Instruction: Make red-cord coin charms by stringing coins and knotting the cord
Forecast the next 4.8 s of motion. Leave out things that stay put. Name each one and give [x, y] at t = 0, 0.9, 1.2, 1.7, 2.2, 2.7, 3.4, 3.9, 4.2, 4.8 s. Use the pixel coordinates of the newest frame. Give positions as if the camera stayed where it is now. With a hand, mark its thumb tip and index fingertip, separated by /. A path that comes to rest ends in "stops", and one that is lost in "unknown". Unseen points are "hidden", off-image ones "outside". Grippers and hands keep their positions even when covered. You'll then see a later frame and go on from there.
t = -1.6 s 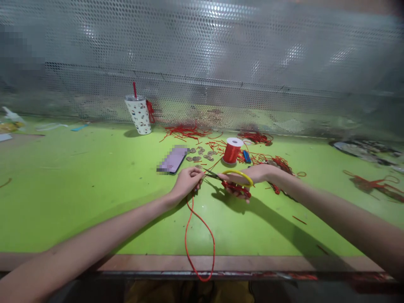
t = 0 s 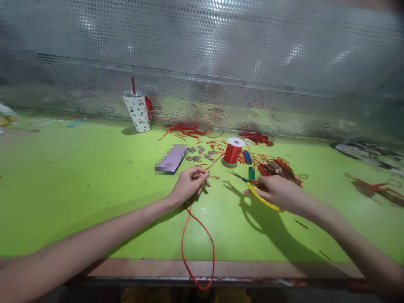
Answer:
yellow-handled scissors: [256, 191] [269, 204] stops
length of red cord: [198, 242] [198, 242] [198, 243] [210, 205] [193, 197] [207, 218] [208, 219] [208, 235] stops
left hand: [212, 174]/[208, 176] [212, 170]/[208, 178] [214, 171]/[209, 179] [191, 166]/[186, 177] [164, 207]/[163, 221] unknown
right hand: [247, 190]/[262, 194] [208, 174]/[208, 174] [209, 173]/[209, 174] [206, 181]/[208, 187] [220, 183]/[222, 186] [213, 179]/[215, 180] [209, 178]/[209, 179] [210, 177]/[210, 177] stops

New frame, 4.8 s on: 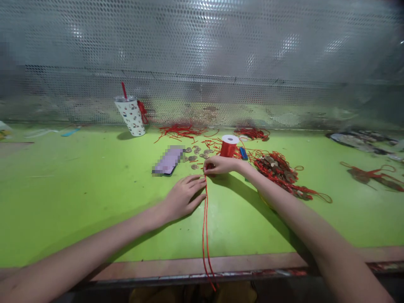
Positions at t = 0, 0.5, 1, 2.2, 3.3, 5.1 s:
spool of red cord: [229, 146] [229, 146] [229, 146] [229, 146] [229, 135] [233, 144]
length of red cord: [206, 231] [205, 232] [200, 220] [198, 230] stops
left hand: [206, 195]/[209, 185] [206, 199]/[206, 199] [198, 248]/[202, 252] [207, 194]/[207, 183] [211, 146]/[213, 146] unknown
right hand: [205, 174]/[205, 174] [205, 174]/[205, 174] [204, 174]/[205, 174] [201, 161]/[207, 166] [220, 131]/[222, 119] [234, 119]/[236, 131]

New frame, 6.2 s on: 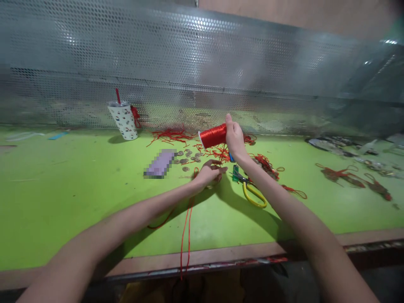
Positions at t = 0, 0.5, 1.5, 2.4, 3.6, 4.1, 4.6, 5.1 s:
length of red cord: [165, 220] [171, 208] [163, 225] [171, 221] [177, 217] [189, 225] [194, 229] [194, 229]
left hand: [231, 169]/[223, 166] [186, 178]/[185, 183] [155, 273]/[171, 268] [140, 265]/[154, 261] [172, 271]/[179, 271] [178, 288]/[189, 277] [210, 167]/[207, 163] [208, 167]/[206, 170]

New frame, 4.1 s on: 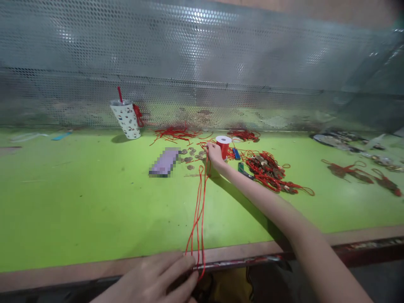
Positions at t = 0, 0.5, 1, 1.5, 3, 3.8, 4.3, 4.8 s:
length of red cord: [197, 223] [201, 226] [201, 226] [199, 230] [200, 236] [208, 232] [207, 213] [210, 220]
left hand: [191, 285]/[200, 274] [215, 164]/[212, 161] [213, 165]/[211, 168] [212, 169]/[210, 173] [208, 170]/[208, 173] [209, 172]/[210, 174] [208, 247]/[207, 262] [203, 280]/[195, 279]
right hand: [208, 144]/[207, 149] [206, 146]/[206, 149] [209, 146]/[210, 148] [209, 145]/[208, 150] [211, 157]/[210, 168] [201, 157]/[201, 160] [207, 163]/[207, 165] [208, 161]/[207, 164]

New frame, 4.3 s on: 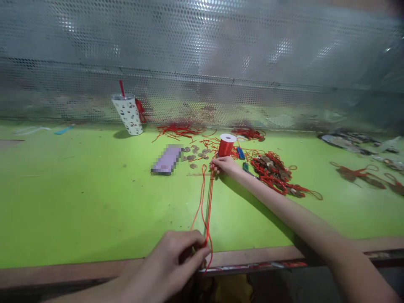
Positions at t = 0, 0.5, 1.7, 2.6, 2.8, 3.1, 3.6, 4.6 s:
length of red cord: [210, 215] [212, 222] [208, 224] [208, 225] [208, 227] [208, 225] [208, 225] [207, 221]
left hand: [211, 252]/[209, 267] [204, 285]/[196, 283] [221, 157]/[218, 161] [215, 158]/[216, 159] [215, 156]/[213, 152] [215, 157]/[212, 152] [214, 155]/[212, 154] [214, 163]/[212, 158]
right hand: [210, 162]/[210, 164] [211, 160]/[210, 163] [209, 164]/[209, 169] [211, 168]/[214, 175] [216, 156]/[217, 166] [210, 152]/[213, 161] [212, 158]/[211, 158] [209, 159]/[209, 162]

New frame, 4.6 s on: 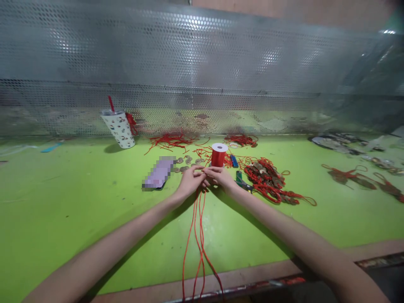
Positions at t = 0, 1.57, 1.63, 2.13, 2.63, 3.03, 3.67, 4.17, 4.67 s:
yellow-handled scissors: [249, 188] [264, 200] [264, 200] [242, 180] [231, 177] [221, 174] [221, 174] [230, 175] [260, 195]
left hand: [207, 174]/[206, 168] [209, 176]/[206, 177] [209, 176]/[207, 177] [209, 175]/[207, 176] [208, 172]/[205, 175] [207, 172]/[205, 176] [205, 173]/[204, 175] [208, 173]/[208, 175] [209, 172]/[209, 175]
right hand: [202, 171]/[203, 174] [272, 203]/[272, 204] [271, 204]/[272, 205] [232, 184]/[236, 187] unknown

